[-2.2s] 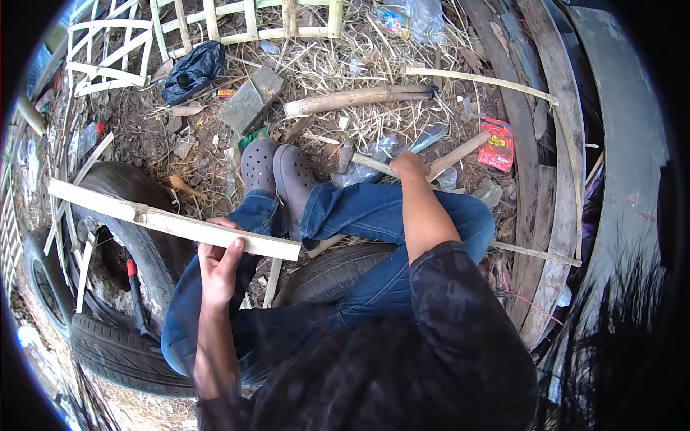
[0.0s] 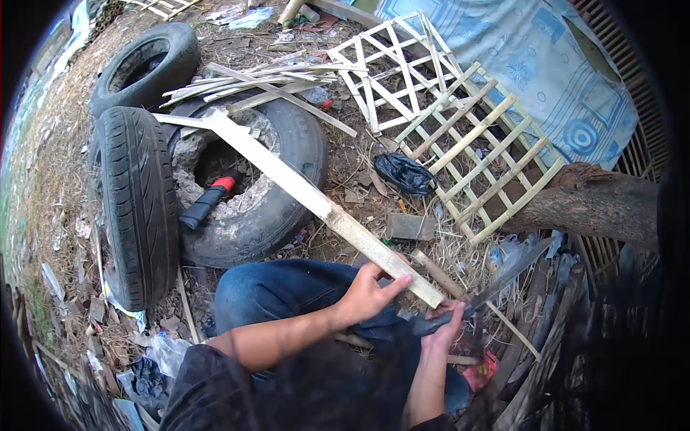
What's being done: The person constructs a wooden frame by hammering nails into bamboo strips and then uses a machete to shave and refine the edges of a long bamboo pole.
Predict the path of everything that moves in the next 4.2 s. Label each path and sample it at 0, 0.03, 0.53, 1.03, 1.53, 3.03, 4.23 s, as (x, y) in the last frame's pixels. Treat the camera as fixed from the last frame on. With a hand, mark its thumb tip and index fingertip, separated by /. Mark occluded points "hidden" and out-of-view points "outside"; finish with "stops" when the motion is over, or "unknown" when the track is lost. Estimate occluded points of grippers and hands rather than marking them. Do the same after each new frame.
long flat bamboo strip: (327, 210) (328, 209) (352, 216) (371, 268) (292, 267) (276, 285) (280, 283)
machete with dark handle: (494, 287) (499, 282) (512, 284) (545, 305) (395, 220) (466, 138) (315, 237)
left hand: (410, 280)/(410, 268) (411, 281)/(410, 269) (397, 307)/(395, 288) (328, 267)/(316, 236) (277, 317)/(259, 325) (254, 334)/(233, 342) (257, 328)/(237, 342)
right hand: (465, 299)/(452, 306) (462, 299)/(453, 303) (439, 311)/(454, 310) (492, 315)/(499, 316) (391, 299)/(403, 304) (465, 201)/(470, 206) (384, 249)/(391, 238)

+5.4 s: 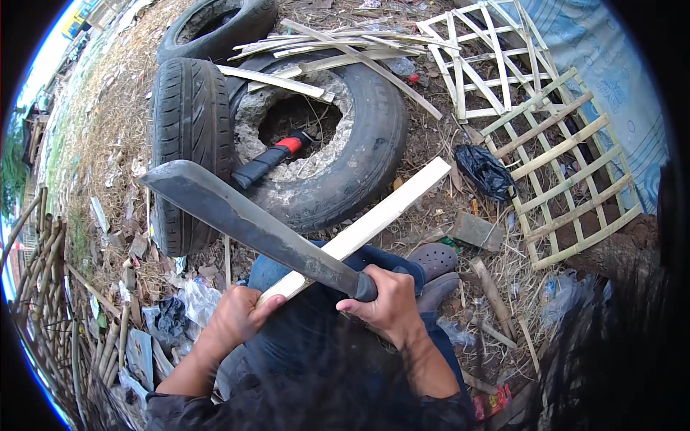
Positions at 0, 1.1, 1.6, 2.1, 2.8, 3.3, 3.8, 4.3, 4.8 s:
long flat bamboo strip: (329, 256) (330, 268) (342, 260) (321, 273) (336, 278) (336, 274) (335, 265) (340, 260) (321, 265)
machete with dark handle: (275, 239) (588, 223) (296, 248) (327, 258) (428, 224) (331, 238) (483, 215) (286, 250) (409, 176)
left hand: (282, 299)/(255, 317) (287, 303)/(269, 317) (282, 307)/(271, 329) (285, 305)/(271, 328) (289, 310)/(274, 328) (288, 314)/(269, 330) (282, 306)/(265, 324) (277, 303)/(263, 328) (278, 297)/(263, 322)
right hand: (336, 303)/(367, 285) (563, 260)/(561, 269) (378, 297)/(391, 283) (402, 269)/(414, 258) (486, 261)/(498, 255) (411, 282)/(422, 273) (467, 276)/(468, 282) (366, 291)/(380, 279) (464, 234)/(471, 232)

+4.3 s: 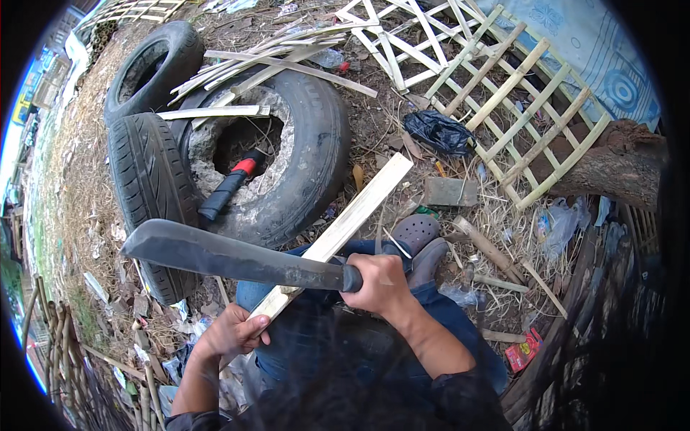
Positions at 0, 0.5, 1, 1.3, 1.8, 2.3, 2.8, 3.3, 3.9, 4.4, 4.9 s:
long flat bamboo strip: (313, 259) (296, 269) (299, 271) (300, 266) (300, 283) (296, 280) (303, 274) (293, 272) (302, 271) (299, 282) (314, 286)
machete with dark handle: (259, 265) (358, 159) (534, 201) (352, 184) (261, 262) (329, 189) (490, 176) (278, 250) (540, 190) (255, 258) (281, 266)
left hand: (266, 316)/(262, 343) (265, 311)/(261, 338) (268, 313)/(262, 339) (271, 319)/(269, 338) (277, 320)/(262, 337) (273, 323)/(262, 337) (273, 320)/(261, 336) (274, 316)/(264, 331) (276, 318)/(267, 335) (275, 321)/(260, 336) (279, 338)/(269, 340)
right hand: (346, 281)/(355, 265) (429, 197)/(437, 193) (497, 252)/(501, 259) (383, 269)/(402, 271) (339, 276)/(348, 267) (413, 217)/(419, 208) (471, 245)/(477, 252) (355, 252)/(363, 236) (516, 242)/(518, 249) (342, 284)/(352, 271) (365, 280)/(374, 269)

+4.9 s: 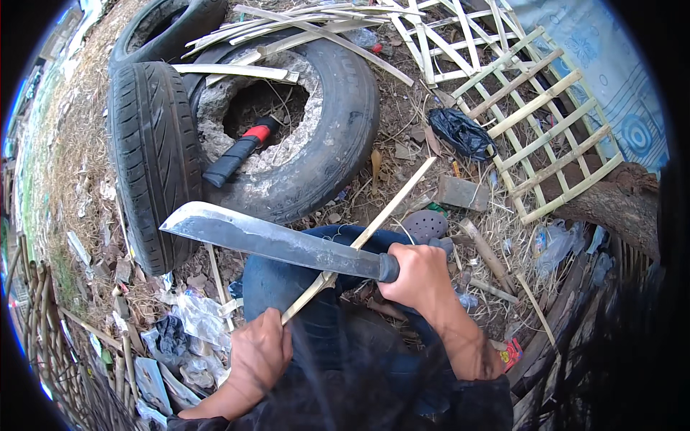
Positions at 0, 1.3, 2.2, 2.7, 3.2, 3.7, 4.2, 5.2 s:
long flat bamboo strip: (330, 274) (323, 274) (325, 258) (309, 265) (306, 282) (313, 263) (317, 265) (306, 225)
machete with dark handle: (296, 248) (282, 240) (543, 218) (273, 242) (518, 132) (400, 166) (323, 204) (269, 190)
left hand: (286, 326)/(275, 328) (285, 322)/(272, 327) (285, 308)/(277, 326) (287, 308)/(273, 328) (281, 319)/(269, 331) (288, 308)/(275, 332) (289, 308)/(271, 327) (269, 261)/(260, 305)
right hand: (385, 273)/(396, 262) (370, 275)/(382, 264) (517, 269)/(519, 278) (355, 277)/(367, 268) (515, 190)/(519, 198) (420, 260)/(432, 265) (405, 224)/(414, 215) (375, 225)/(389, 210)

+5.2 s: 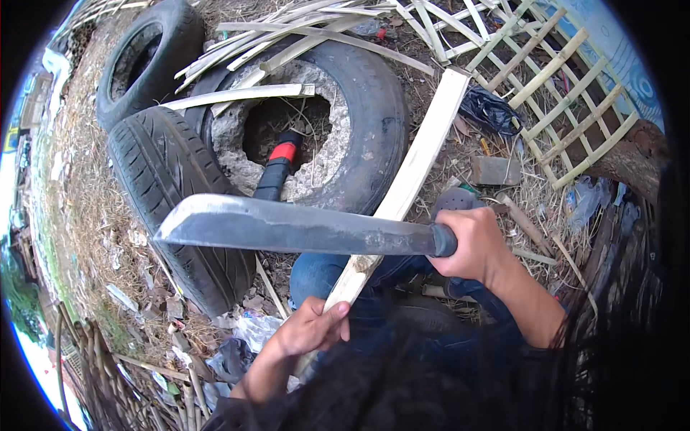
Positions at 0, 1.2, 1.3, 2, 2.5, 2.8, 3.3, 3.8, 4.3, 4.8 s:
long flat bamboo strip: (369, 256) (534, 267) (532, 268) (534, 266) (517, 270) (529, 271) (542, 278) (537, 275) (526, 282) (525, 281)
machete with dark handle: (323, 232) (576, 208) (573, 213) (558, 202) (631, 228) (633, 253) (547, 246) (542, 243) (631, 243) (543, 243)
left hand: (344, 302)/(343, 338) (512, 302)/(489, 329) (513, 303)/(491, 329) (517, 303)/(492, 328) (489, 310)/(462, 333) (504, 310)/(480, 332) (533, 309)/(506, 324) (518, 309)/(502, 318) (502, 320)/(485, 326) (502, 323)/(483, 335)
right hand: (434, 246)/(444, 228) (576, 282)/(581, 277) (573, 289)/(579, 285) (576, 257)/(583, 254) (612, 257)/(609, 262) (601, 275)/(597, 280) (564, 292)/(573, 285) (570, 274)/(586, 265) (609, 285)/(610, 286) (569, 280)/(581, 272)

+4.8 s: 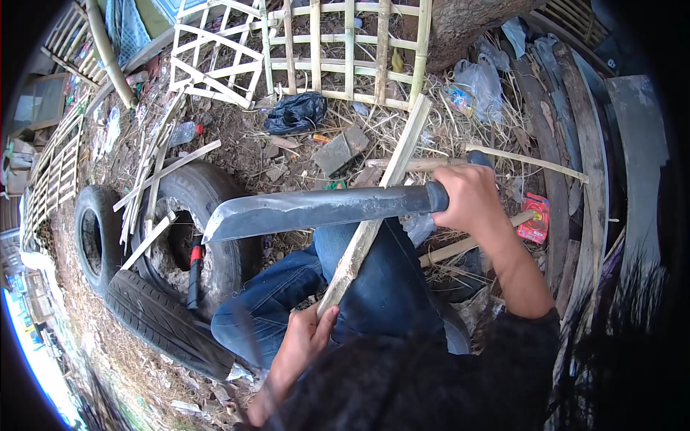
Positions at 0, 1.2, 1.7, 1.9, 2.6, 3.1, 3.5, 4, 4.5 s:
long flat bamboo strip: (358, 250) (183, 202) (166, 248) (172, 247) (219, 265) (342, 155) (406, 154) (396, 182) (388, 175)
machete with dark handle: (343, 206) (299, 37) (179, 219) (191, 205) (220, 208) (269, 216) (327, 224) (344, 214) (339, 203)
left hand: (336, 306)/(330, 323) (222, 237)/(256, 231) (238, 228)/(251, 217) (254, 236)/(263, 226) (174, 304)/(161, 298) (316, 273)/(318, 266) (363, 263)/(357, 269) (355, 281)/(348, 292) (349, 284)/(346, 295)
right hand: (437, 205)/(445, 187) (362, 155)/(386, 157) (270, 241)/(264, 212) (288, 235)/(297, 217) (331, 197)/(320, 178) (388, 216)/(386, 193) (425, 225)/(431, 205) (442, 208)/(447, 188) (435, 214)/(442, 192)

